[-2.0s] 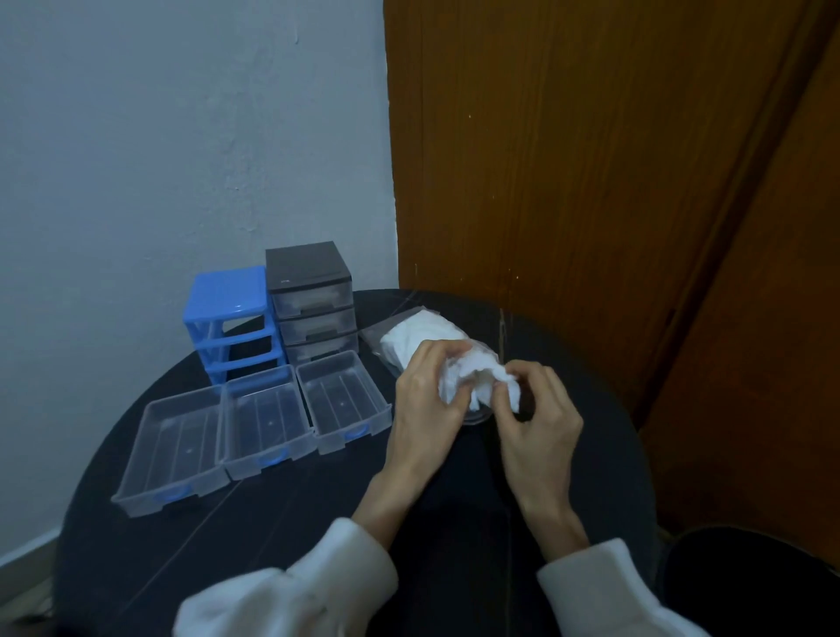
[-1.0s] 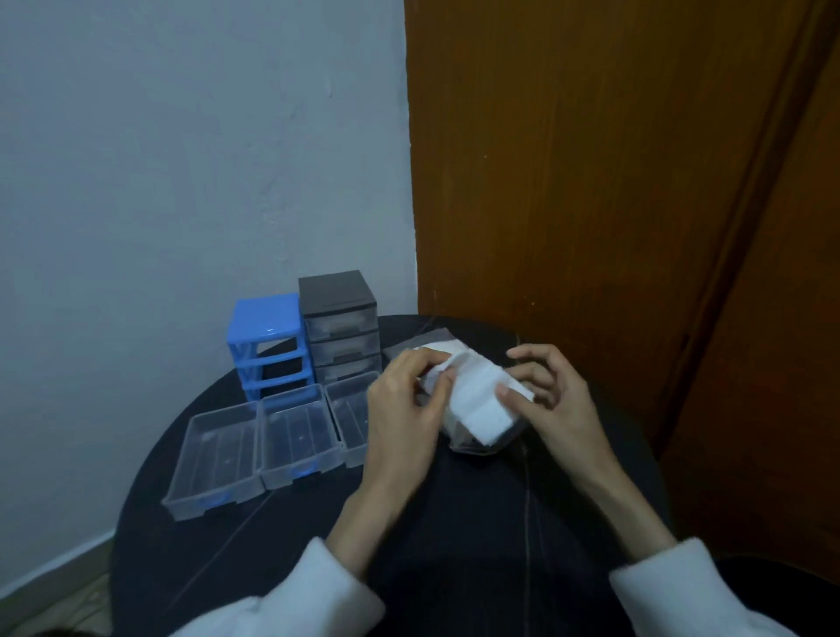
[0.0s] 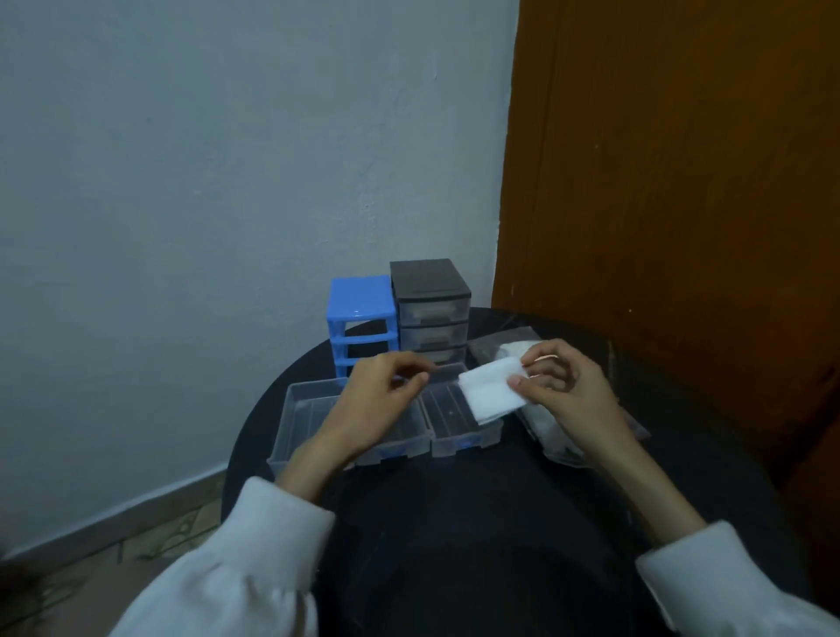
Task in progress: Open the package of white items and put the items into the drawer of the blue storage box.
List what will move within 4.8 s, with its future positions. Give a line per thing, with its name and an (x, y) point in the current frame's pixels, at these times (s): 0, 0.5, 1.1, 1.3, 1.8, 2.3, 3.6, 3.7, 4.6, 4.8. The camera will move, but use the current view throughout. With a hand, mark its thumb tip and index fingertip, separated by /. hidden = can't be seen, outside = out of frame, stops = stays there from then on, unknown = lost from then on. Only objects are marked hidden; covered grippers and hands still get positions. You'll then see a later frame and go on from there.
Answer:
clear plastic bag of cotton pads: (551, 420) (551, 420) (551, 420) (551, 420) (559, 397) (561, 382) (574, 383) (577, 381) (545, 378) (545, 378)
clear plastic drawer with blue handle: (455, 418) (455, 418) (455, 407) (464, 425) (489, 439) stops
white cotton pad stack: (493, 390) (455, 409) (454, 427) (465, 446) (489, 460) stops
white cotton pad stack: hidden hidden hidden hidden hidden (600, 428) (651, 452) (669, 450) (476, 416) (470, 419)
left hand: (430, 371)/(439, 360) (457, 442)/(431, 374) (441, 452)/(427, 374) (431, 448)/(426, 377) (453, 430)/(463, 366) (590, 429)/(593, 390) (589, 425)/(594, 388) (594, 425)/(599, 385) (446, 399)/(461, 394) (444, 396)/(459, 388)
right hand: (509, 378)/(518, 364) (469, 395)/(469, 389) (470, 420)/(455, 421) (479, 440)/(462, 437) (592, 441)/(584, 445) (601, 433)/(601, 429) (659, 440)/(654, 434) (672, 433)/(668, 423) (494, 395)/(483, 386) (487, 402)/(485, 394)

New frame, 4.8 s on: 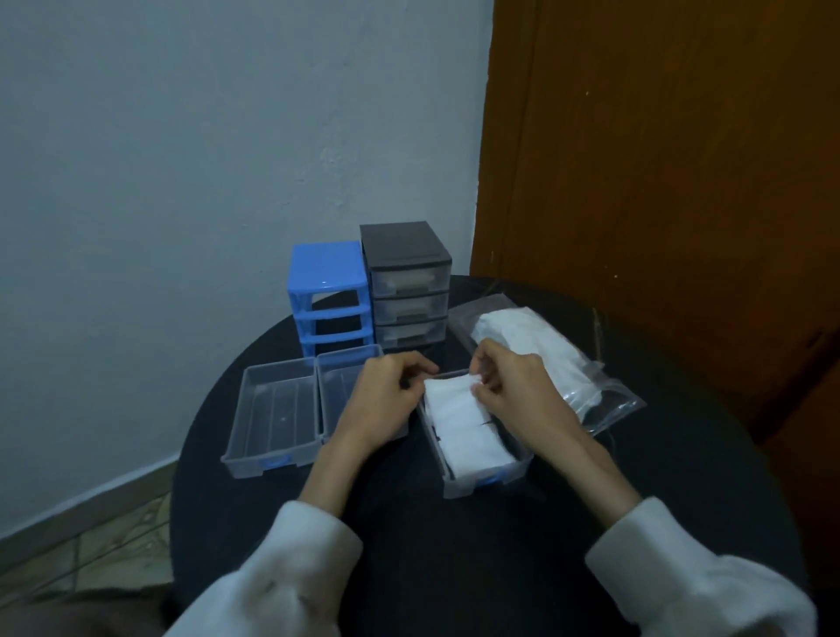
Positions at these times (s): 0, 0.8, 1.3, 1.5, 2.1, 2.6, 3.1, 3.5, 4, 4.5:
white cotton pad stack: (454, 401) (449, 403) (471, 410) stops
white cotton pad stack: hidden hidden hidden hidden (627, 406) (634, 417) (644, 424) (701, 434) (574, 435) (489, 448)
left hand: (424, 375)/(440, 365) (425, 375)/(440, 368) (429, 363)/(449, 342) (474, 357)/(495, 341) (573, 397)/(581, 363) (571, 394)/(576, 361) (569, 395)/(577, 366) (577, 406)/(581, 369) (445, 378)/(447, 348) (465, 478)/(429, 360)
right hand: (472, 380)/(469, 371) (444, 413)/(427, 398) (555, 388)/(523, 388) (626, 401)/(606, 400) (584, 406)/(586, 387) (605, 405)/(600, 397) (606, 410)/(604, 402) (650, 398)/(639, 387) (548, 378)/(558, 362) (491, 398)/(490, 389)

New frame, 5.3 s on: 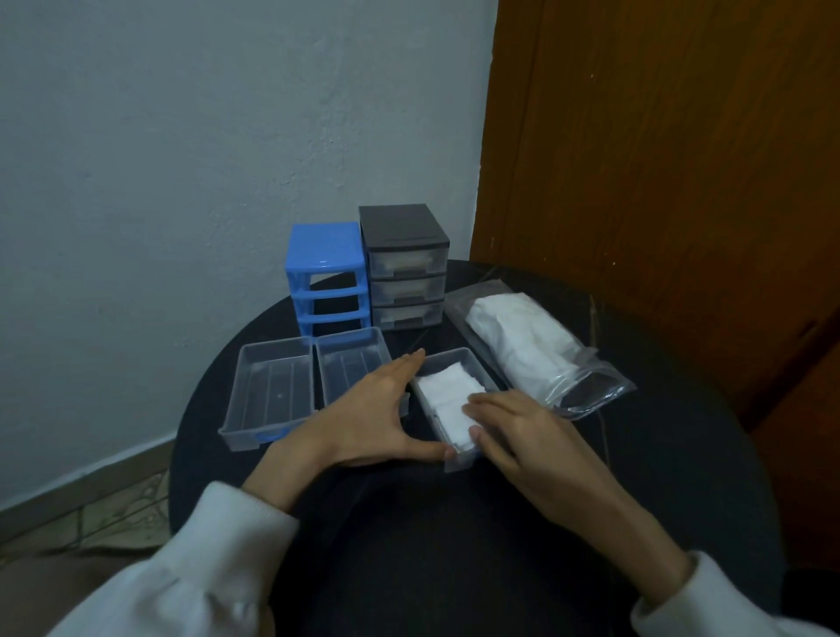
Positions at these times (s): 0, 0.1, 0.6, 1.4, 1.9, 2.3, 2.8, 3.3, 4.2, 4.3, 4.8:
clear plastic bag of cotton pads: (534, 349) (534, 349) (534, 349) (534, 349) (534, 349) (558, 341) (553, 340) (560, 341) (571, 346) (553, 349) (553, 349)
clear plastic drawer with blue handle: (457, 405) (456, 406) (465, 404) (491, 414) (505, 422) (482, 410) (482, 410) (482, 410) (482, 410) (482, 410) (495, 426)
white cotton pad stack: (459, 418) (456, 419) (453, 420) (473, 423) (485, 430) stops
white cotton pad stack: hidden hidden hidden hidden hidden hidden (571, 390) (596, 396) (650, 410) (648, 402) (498, 361)
left hand: (458, 452)/(429, 340) (458, 453)/(429, 340) (449, 415)/(443, 339) (462, 403)/(459, 351) (474, 392)/(476, 336) (581, 385)/(564, 333) (565, 384)/(558, 346) (561, 386)/(553, 352) (565, 379)/(559, 337) (533, 366)/(538, 336) (458, 399)/(447, 350)
right hand: (464, 414)/(448, 382) (464, 413)/(446, 383) (466, 444)/(454, 421) (492, 478)/(480, 435) (615, 419)/(592, 407) (573, 392)/(569, 377) (570, 386)/(572, 370) (603, 396)/(602, 379) (663, 393)/(666, 387) (664, 383)/(666, 379) (519, 340)/(526, 325)

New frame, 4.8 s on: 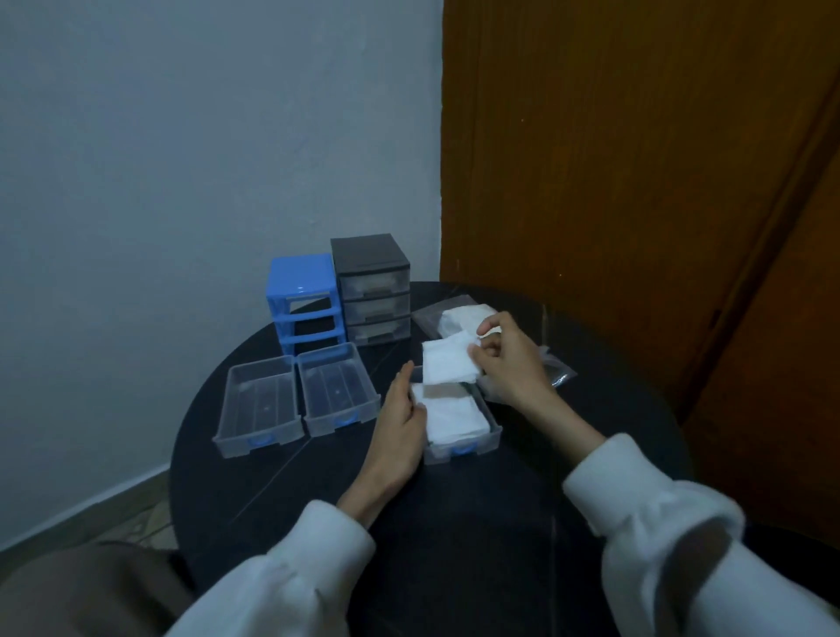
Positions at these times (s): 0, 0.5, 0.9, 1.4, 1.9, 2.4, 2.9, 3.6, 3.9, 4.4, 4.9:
clear plastic bag of cotton pads: (475, 324) (475, 324) (475, 324) (475, 324) (475, 324) (503, 345) (498, 336) (495, 334) (496, 330) (477, 330) (477, 330)
clear plastic drawer with blue handle: (454, 415) (449, 414) (441, 416) (437, 415) (443, 418) stops
white cotton pad stack: (451, 359) (431, 381) (422, 386) (424, 389) (425, 390) (432, 388) stops
white cotton pad stack: hidden hidden hidden hidden hidden hidden hidden (510, 376) (516, 374) (517, 360) (470, 350)
left hand: (423, 397)/(412, 356) (415, 408)/(404, 362) (416, 405)/(403, 362) (416, 403)/(405, 361) (417, 399)/(409, 358) (525, 391)/(503, 343) (494, 370)/(499, 362) (490, 362)/(490, 359) (485, 358)/(484, 356) (492, 339)/(502, 328) (467, 343)/(468, 334)
right hand: (470, 341)/(475, 328) (448, 362)/(442, 359) (437, 373)/(433, 360) (423, 414)/(419, 373) (435, 386)/(422, 363) (553, 386)/(538, 385) (493, 383)/(499, 380) (507, 377)/(506, 375) (531, 370)/(527, 368) (522, 341)/(527, 316) (479, 337)/(473, 338)

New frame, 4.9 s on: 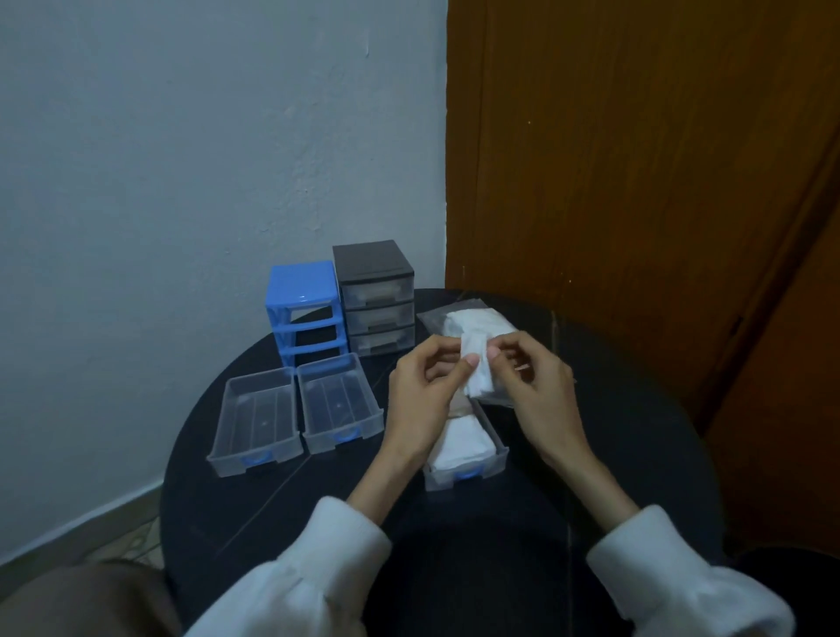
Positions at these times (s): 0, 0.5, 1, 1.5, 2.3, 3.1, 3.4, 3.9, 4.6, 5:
clear plastic bag of cotton pads: (486, 326) (486, 326) (486, 326) (486, 326) (486, 326) (486, 326) (486, 326) (486, 326) (486, 326) (496, 358)
clear plastic drawer with blue handle: (462, 443) (462, 443) (462, 443) (462, 443) (462, 443) (462, 443) (462, 443) (462, 443) (455, 430) (442, 418)
white cotton pad stack: (478, 363) (463, 367) (465, 367) (470, 375) (465, 407) (441, 438) (440, 444) (441, 444) (421, 381) (421, 381)
thin white cotton pad: hidden hidden hidden (453, 368) (391, 356) (408, 358) (447, 381) (447, 398) (417, 351) (417, 351)
left hand: (474, 356)/(475, 346) (452, 363)/(454, 350) (455, 367)/(454, 353) (459, 374)/(460, 360) (371, 348)/(374, 340) (387, 346)/(394, 339) (435, 356)/(447, 348) (438, 375)/(456, 374) (480, 393)/(452, 362) (461, 387)/(440, 357)
right hand: (487, 349)/(481, 350) (457, 369)/(469, 356) (454, 379)/(461, 354) (466, 380)/(466, 358) (459, 383)/(446, 381) (446, 435)/(429, 421) (455, 449)/(432, 425) (454, 450)/(432, 423) (531, 390)/(516, 369) (533, 379)/(522, 363)

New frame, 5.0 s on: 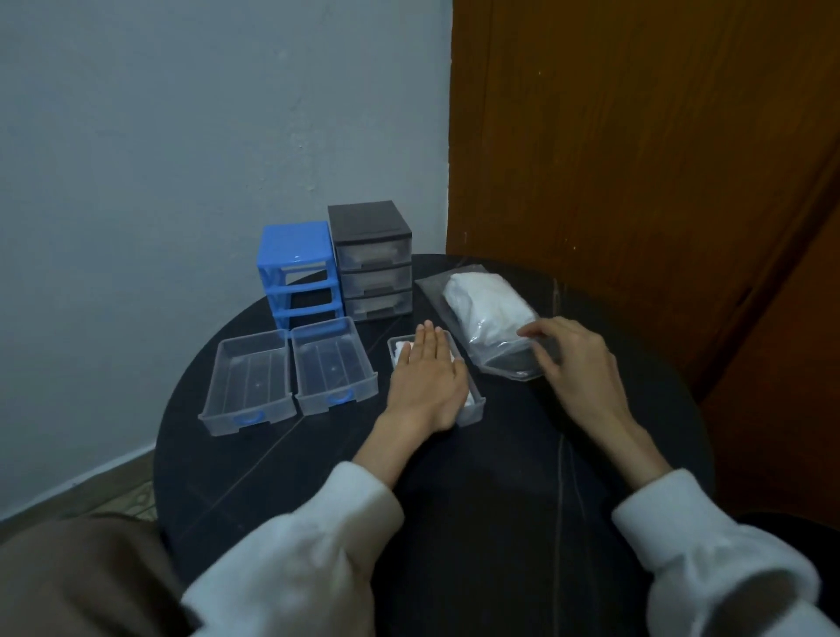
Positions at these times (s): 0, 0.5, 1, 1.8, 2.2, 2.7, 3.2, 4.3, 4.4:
clear plastic bag of cotton pads: (492, 319) (505, 321) (519, 319) (532, 286) (541, 295) (538, 310) (536, 292) (565, 328) (564, 325)
clear plastic drawer with blue handle: (436, 381) (428, 346) (415, 342) stops
left hand: (457, 352)/(437, 322) (447, 325)/(435, 297) (503, 309)/(485, 292) (514, 294)/(502, 260) (512, 305)/(520, 284) (516, 309)/(522, 306) (518, 305)/(519, 263) (572, 358)/(556, 328) (565, 347)/(549, 323)
right hand: (531, 345)/(520, 328) (539, 347)/(526, 332) (554, 312)/(549, 295) (532, 315)/(565, 261) (535, 322)/(548, 284) (542, 319)/(532, 307) (542, 317)/(544, 280) (608, 352)/(604, 346) (610, 352)/(611, 347)

